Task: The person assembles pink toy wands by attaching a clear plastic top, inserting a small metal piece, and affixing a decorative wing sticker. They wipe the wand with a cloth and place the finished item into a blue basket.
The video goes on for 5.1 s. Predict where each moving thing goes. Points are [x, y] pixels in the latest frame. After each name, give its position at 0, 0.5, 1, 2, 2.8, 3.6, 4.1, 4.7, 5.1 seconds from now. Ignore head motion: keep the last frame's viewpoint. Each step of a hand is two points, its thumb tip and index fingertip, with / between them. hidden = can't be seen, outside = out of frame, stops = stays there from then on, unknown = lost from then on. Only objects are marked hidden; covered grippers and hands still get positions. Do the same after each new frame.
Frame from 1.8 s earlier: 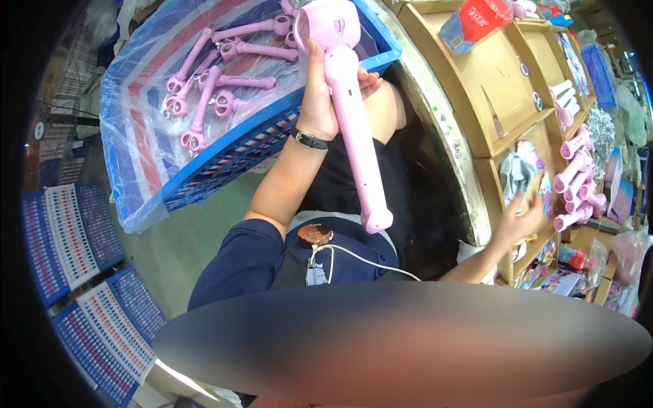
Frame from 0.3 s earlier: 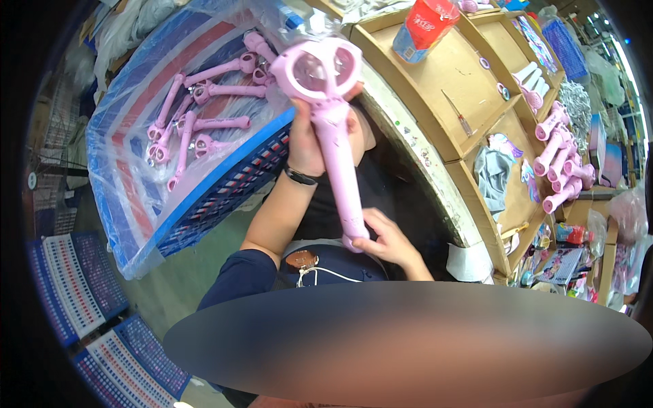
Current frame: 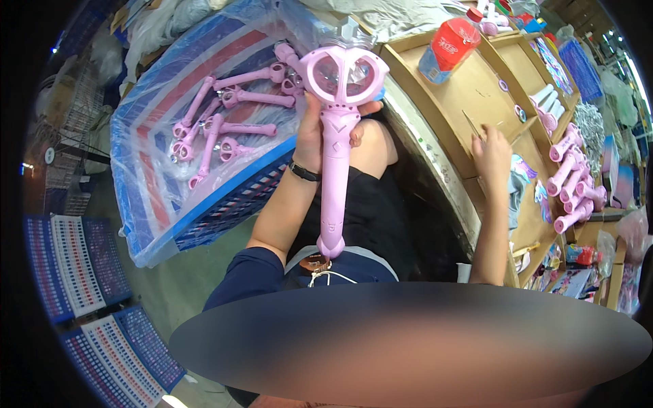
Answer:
pink toy wand with silver crown: [338, 138] [356, 153] [366, 162] [356, 166] [357, 169] [372, 173] [375, 169] [378, 139] [375, 142]
thin metal tool with red handle: [473, 126] [414, 173] [413, 176] [417, 182] [405, 184] [403, 199] [403, 209] hidden hidden
left hand: [299, 92]/[358, 83] [342, 108]/[373, 118] [388, 170]/[368, 101] [352, 138]/[375, 135] [348, 146]/[368, 137] [366, 199]/[361, 138] [366, 194]/[361, 126] [394, 155]/[396, 132] [388, 163]/[399, 138]
right hand: [475, 140]/[483, 134] [433, 191]/[434, 179] [424, 195]/[429, 180] [422, 200]/[427, 192] [405, 201]/[413, 192] [405, 200]/[395, 205] [406, 200]/[403, 226] [357, 228]/[383, 223] [358, 229]/[381, 224]

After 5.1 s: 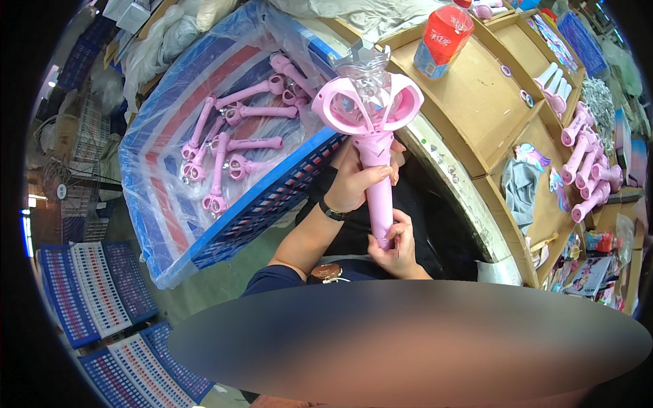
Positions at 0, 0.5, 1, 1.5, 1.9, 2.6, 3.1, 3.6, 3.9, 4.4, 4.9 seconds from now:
pink toy wand with silver crown: [374, 150] [367, 159] [372, 156] [378, 154] [377, 158] [363, 161] [367, 163] [372, 162] [374, 162] [356, 157] [385, 147]
thin metal tool with red handle: hidden hidden hidden hidden hidden [407, 174] [420, 182] [424, 187] [419, 188] [426, 183] hidden
left hand: [388, 173]/[398, 145] [310, 146]/[389, 122] [386, 175]/[398, 157] [394, 179]/[389, 138] [367, 163]/[395, 146] [318, 132]/[372, 119] [350, 144]/[364, 108] [379, 164]/[359, 107] [394, 187]/[356, 105] [342, 138]/[348, 103] [398, 164]/[403, 148]
right hand: [368, 238]/[390, 232] [369, 245]/[391, 238] [373, 239]/[395, 234] [375, 241]/[398, 236] [376, 243]/[397, 238] [417, 193]/[425, 187] [431, 203]/[444, 196] [433, 201]/[445, 193] [434, 198]/[432, 197] [422, 206]/[421, 209] [373, 230]/[401, 223]

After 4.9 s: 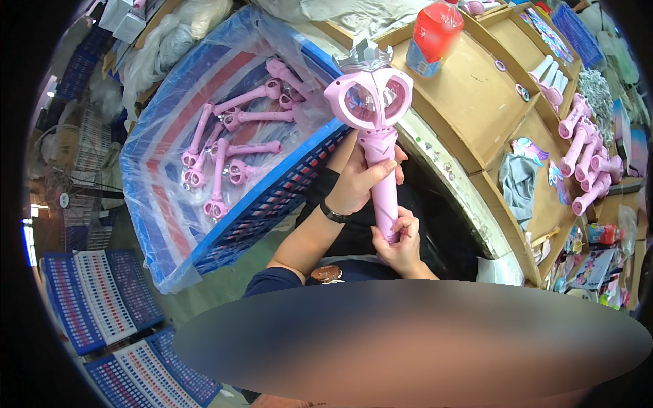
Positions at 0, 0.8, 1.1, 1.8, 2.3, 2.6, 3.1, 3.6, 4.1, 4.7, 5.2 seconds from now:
pink toy wand with silver crown: [379, 147] [376, 151] [377, 153] [379, 165] [397, 149] [379, 153] [331, 166] [301, 183] [339, 215] [374, 222] [365, 194]
thin metal tool with red handle: hidden hidden hidden [431, 211] [413, 224] [395, 234] [425, 156] [444, 91] stops
purple and blue decorative wing: [530, 150] [530, 150] [530, 150] [530, 150] [530, 150] [530, 150] [530, 150] [530, 150] [544, 129] [391, 146] [457, 193]
left hand: [391, 163]/[397, 147] [369, 145]/[388, 127] [389, 171]/[396, 149] [357, 121]/[348, 98] [338, 119]/[317, 93] [359, 127]/[328, 95] [272, 152]/[339, 121] [276, 185]/[317, 165] [316, 205]/[367, 195] [358, 202]/[401, 191] [356, 152]/[390, 163]
right hand: [371, 230]/[398, 223] [369, 235]/[394, 228] [370, 235]/[396, 227] [394, 243]/[409, 230] [400, 223]/[421, 218] [401, 224]/[414, 222] [384, 231]/[392, 218] [510, 120]/[516, 120] [546, 143]/[548, 135] [401, 212]/[397, 210] [404, 195]/[396, 197]

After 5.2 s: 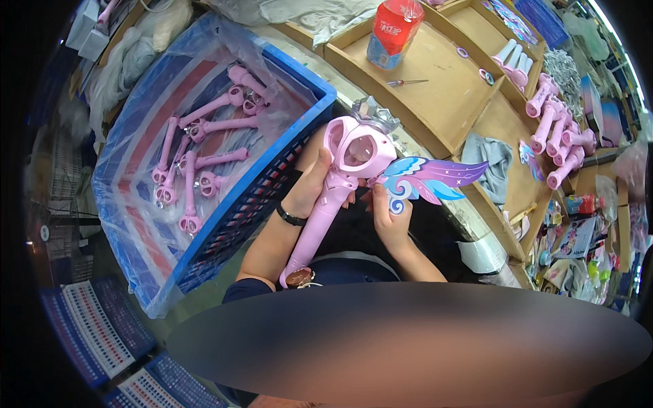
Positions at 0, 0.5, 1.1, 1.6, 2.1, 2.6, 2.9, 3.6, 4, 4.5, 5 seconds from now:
pink toy wand with silver crown: [337, 192] [349, 199] [346, 202] [336, 192] [330, 197] [345, 202] [340, 200] [349, 208] [341, 203] [327, 198] [341, 126]
purple and blue decorative wing: [428, 181] [447, 197] [446, 188] [425, 159] [450, 185] [443, 196] [434, 176] [446, 197] [436, 165] [489, 155] [489, 155]
left hand: [323, 150]/[358, 158] [362, 181]/[363, 157] [349, 174]/[363, 170] [336, 160]/[347, 150] [309, 144]/[360, 153] [346, 167]/[358, 154] [344, 166]/[344, 145] [372, 193]/[355, 148] [364, 181]/[353, 146] [351, 175]/[322, 128] [356, 145]/[345, 114]
right hand: [375, 188]/[368, 191] [394, 188]/[375, 202] [391, 187]/[379, 207] [390, 180]/[385, 204] [398, 186]/[389, 167] [387, 192]/[372, 204] [384, 179]/[369, 197] [400, 190]/[378, 207] [399, 183]/[395, 206] [373, 201]/[368, 204] [340, 219]/[346, 202]

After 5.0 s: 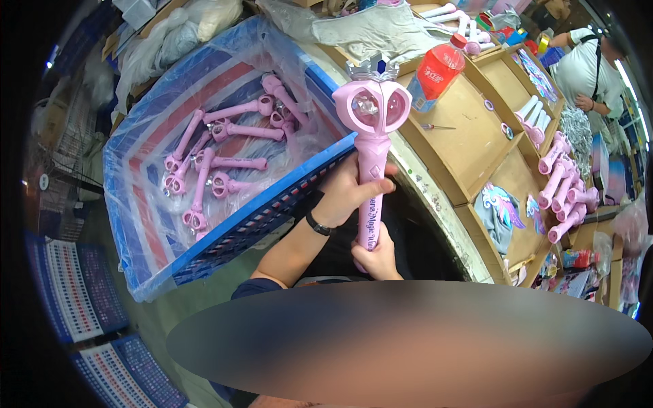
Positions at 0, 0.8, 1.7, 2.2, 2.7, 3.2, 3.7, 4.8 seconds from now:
pink toy wand with silver crown: [372, 158] [376, 173] [370, 194] [369, 194] [372, 187] [376, 183] [371, 187] [372, 185]
left hand: [388, 180]/[380, 148] [392, 197]/[391, 181] [344, 202]/[382, 148] [326, 191]/[384, 148] [352, 194]/[390, 156] [389, 221]/[398, 180] [333, 172]/[376, 147] [384, 212]/[393, 176]
right hand: [353, 245]/[361, 231] [357, 249]/[367, 237] [360, 263]/[369, 244] stops

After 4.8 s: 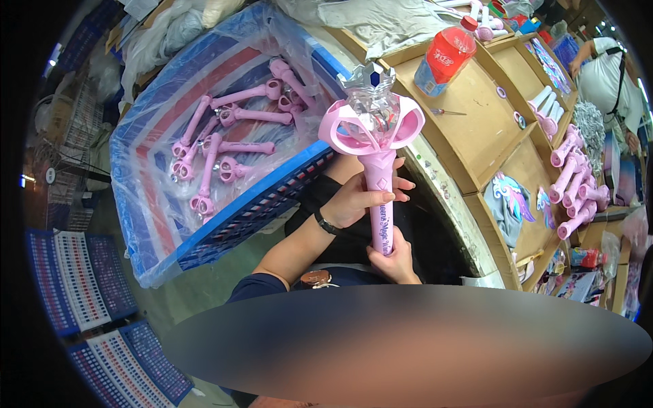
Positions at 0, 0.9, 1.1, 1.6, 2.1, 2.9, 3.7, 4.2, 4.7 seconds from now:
pink toy wand with silver crown: [379, 170] [371, 170] [389, 166] [478, 179] [478, 189] [588, 174] [576, 169] stops
left hand: [390, 198]/[400, 161] [320, 140]/[376, 137] [349, 156]/[369, 154] [346, 158]/[366, 155] [344, 156]/[365, 153] [359, 164]/[376, 162] [363, 176]/[379, 171] [267, 198]/[269, 195] [294, 186]/[294, 184]
right hand: [368, 249]/[377, 230] [366, 253]/[373, 232] [372, 245]/[380, 228] [416, 223]/[429, 215] [415, 228]/[429, 219] [572, 175]/[574, 176] [577, 196]/[584, 191] [545, 243]/[547, 237] [544, 252]/[548, 248]

